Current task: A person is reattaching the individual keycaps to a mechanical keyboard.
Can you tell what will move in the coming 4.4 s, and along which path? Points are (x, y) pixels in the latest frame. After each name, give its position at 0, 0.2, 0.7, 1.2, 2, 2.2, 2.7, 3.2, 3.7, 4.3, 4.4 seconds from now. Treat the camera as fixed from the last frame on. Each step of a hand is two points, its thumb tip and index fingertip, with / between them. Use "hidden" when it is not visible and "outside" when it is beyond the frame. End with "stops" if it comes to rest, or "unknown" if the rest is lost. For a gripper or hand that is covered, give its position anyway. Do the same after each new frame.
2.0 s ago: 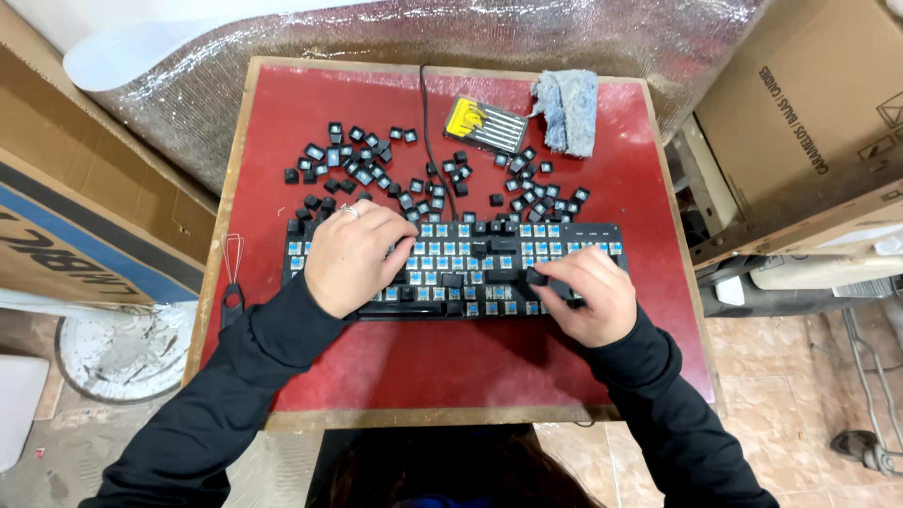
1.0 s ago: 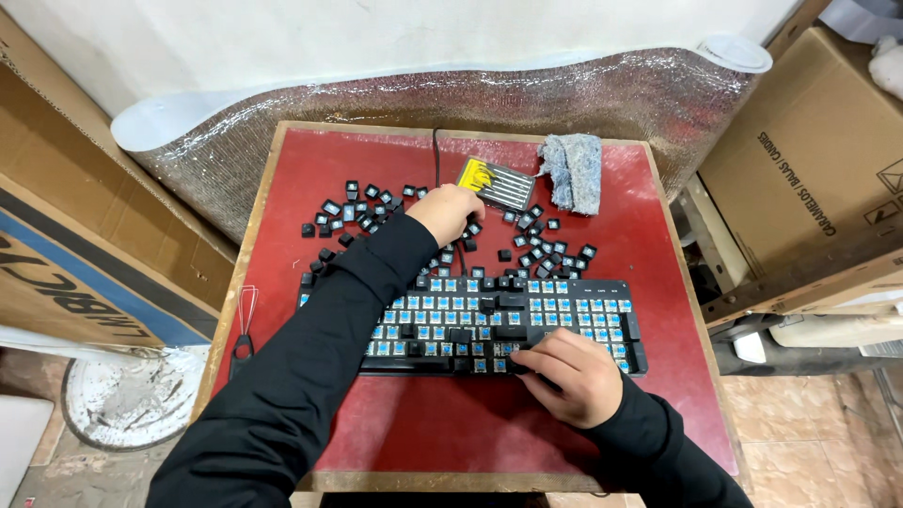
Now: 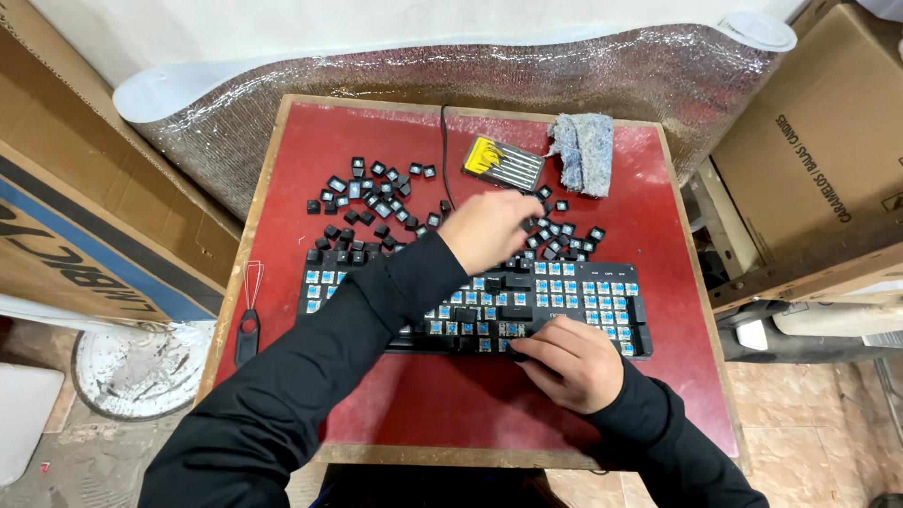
black keycap: (429, 171) (429, 171) (429, 171) (429, 171) (436, 176) (438, 177) (442, 180) (441, 229) (462, 276) hidden hidden
left hand: (517, 229)/(534, 213) (547, 272)/(568, 247) (538, 265)/(554, 237) (537, 262)/(541, 241) (433, 178)/(442, 173) (423, 175)/(440, 172) (440, 187)/(449, 181) (436, 236)/(451, 219) (461, 284)/(469, 266) (495, 333)/(496, 329) (495, 336)/(496, 332)
right hand: (522, 351)/(514, 345) (520, 351)/(513, 344) (521, 350)/(513, 344) (519, 351)/(513, 345) (519, 356)/(517, 342) (520, 354)/(515, 342) (516, 355)/(514, 342) (512, 358)/(502, 349) (519, 346)/(511, 337) (527, 332)/(523, 320) (526, 332)/(521, 319)

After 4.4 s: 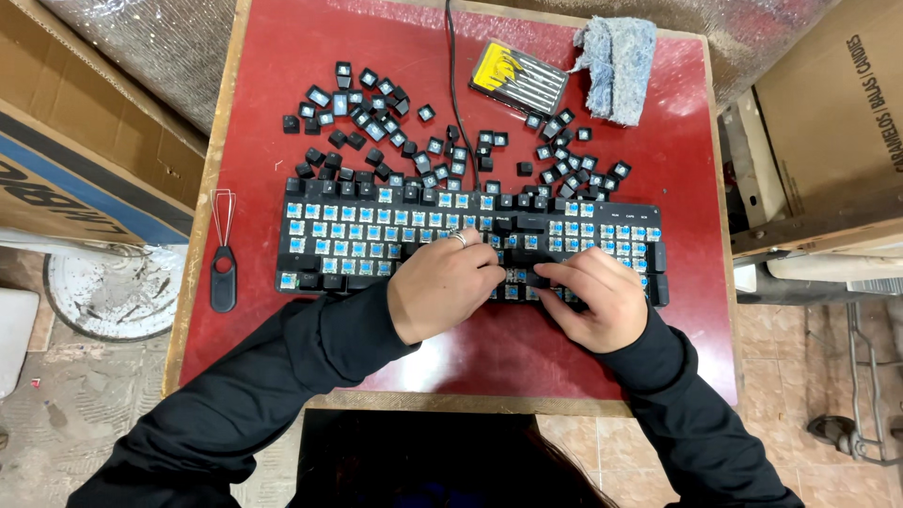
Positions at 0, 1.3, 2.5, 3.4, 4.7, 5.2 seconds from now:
left hand: (501, 282)/(501, 277) (481, 265)/(479, 279) (460, 262)/(462, 246) (433, 230)/(428, 218) (402, 206)/(398, 197) (400, 205)/(393, 196)
right hand: (540, 283)/(536, 269) (538, 290)/(537, 278) (534, 283)/(530, 267) (538, 216)/(538, 199) (510, 140)/(509, 132) (488, 145)/(486, 133)

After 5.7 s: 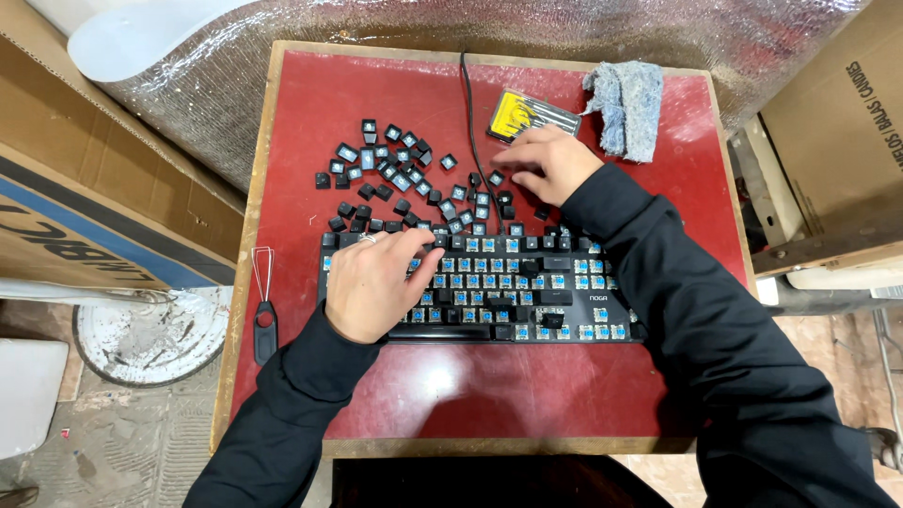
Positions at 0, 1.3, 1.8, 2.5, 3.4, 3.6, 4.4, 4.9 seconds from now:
black keycap: (495, 178) (511, 190) (513, 188) (520, 194) (478, 280) stops
left hand: (435, 252)/(429, 244) (434, 251)/(429, 241) (433, 251)/(427, 242) (400, 225)/(401, 224) (432, 258)/(429, 266) (434, 257)/(431, 265) (438, 258)/(440, 249) (456, 251)/(465, 222)
right hand: (511, 178)/(501, 161) (512, 198)/(509, 189) (527, 173)/(503, 171) (524, 204)/(510, 176) (487, 283)/(474, 244) (485, 284)/(477, 250) (481, 279)/(476, 269) (500, 270)/(491, 256)

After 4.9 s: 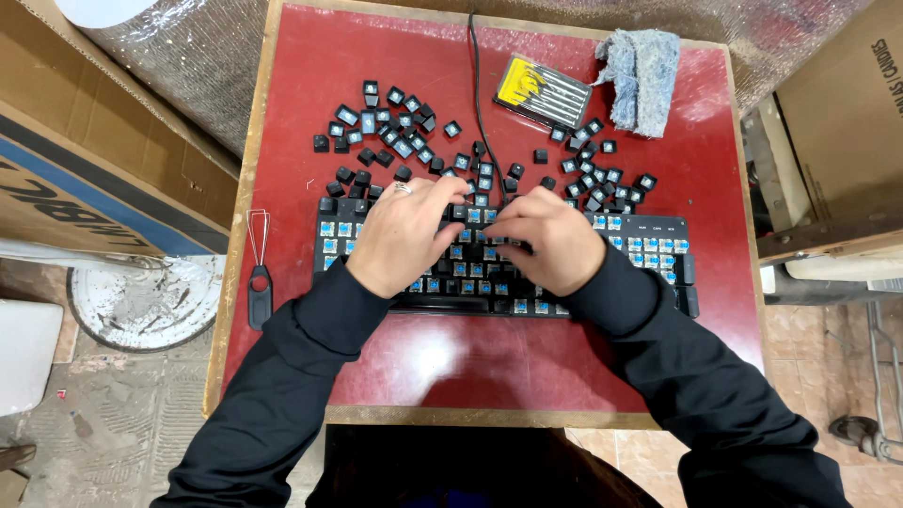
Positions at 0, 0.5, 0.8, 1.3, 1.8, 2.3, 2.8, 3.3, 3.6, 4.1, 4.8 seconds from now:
black keycap: (515, 171) (515, 171) (515, 171) (515, 171) (521, 175) (514, 217) stops
left hand: (454, 223)/(464, 193) (453, 219)/(456, 201) (454, 215)/(457, 182) (451, 215)/(454, 182) (451, 216)/(453, 182) (453, 215)/(455, 184) (452, 215)/(456, 183) (451, 215)/(454, 183) (451, 215)/(453, 186) (452, 218)/(457, 191) (503, 308)/(510, 301)
right hand: (498, 245)/(490, 230) (563, 166)/(553, 156) (539, 170)/(520, 162) (529, 176)/(514, 162) (520, 186)/(518, 166) (515, 223)/(517, 207) (514, 221)/(518, 207) (524, 221)/(526, 198) (534, 218)/(536, 204) (555, 204)/(558, 184) (659, 165)/(657, 162)

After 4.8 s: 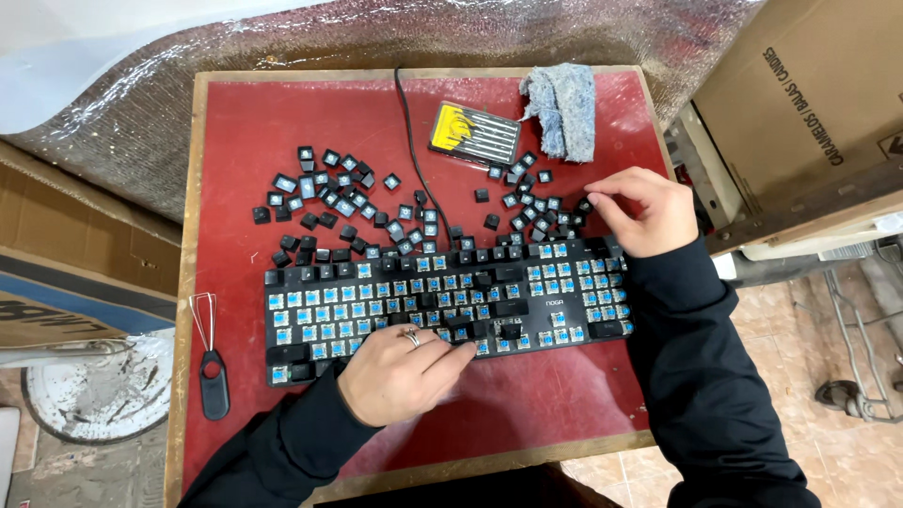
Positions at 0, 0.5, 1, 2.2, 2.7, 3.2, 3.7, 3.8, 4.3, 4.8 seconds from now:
right hand: (591, 192)/(588, 189) (577, 202)/(565, 196) (558, 207)/(555, 191) (550, 200)/(544, 193) (546, 195)/(543, 187) (526, 200)/(523, 191) (520, 199)/(521, 188) (523, 199)/(522, 189) (505, 206)/(501, 191) (502, 194)/(494, 182)

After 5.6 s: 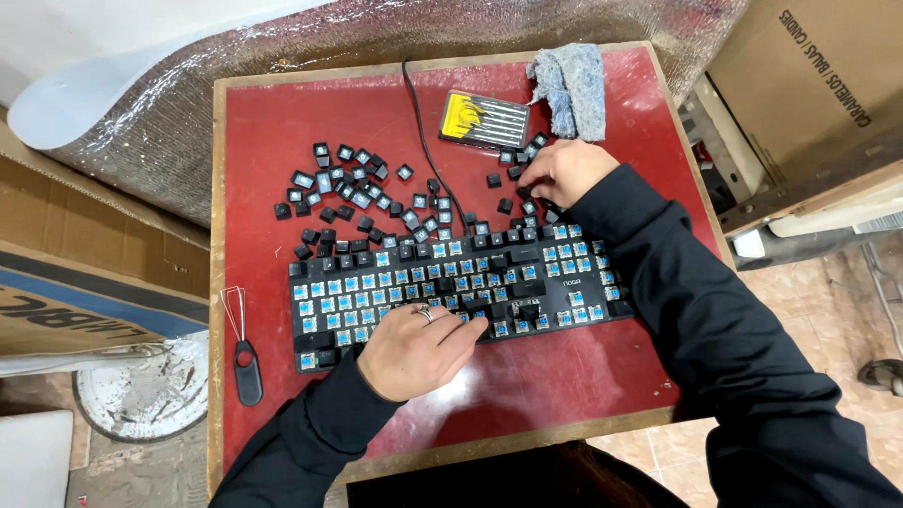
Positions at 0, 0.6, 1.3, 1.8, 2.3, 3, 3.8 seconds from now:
black keycap: (523, 192) (523, 188) (616, 295) (614, 298) (613, 294) (611, 294) (614, 286)
right hand: (532, 192)/(525, 183) (525, 193)/(520, 178) (619, 293)/(616, 288) (616, 290)/(616, 290) (618, 310)/(615, 295) (612, 311)/(612, 293) (631, 269)/(628, 263)

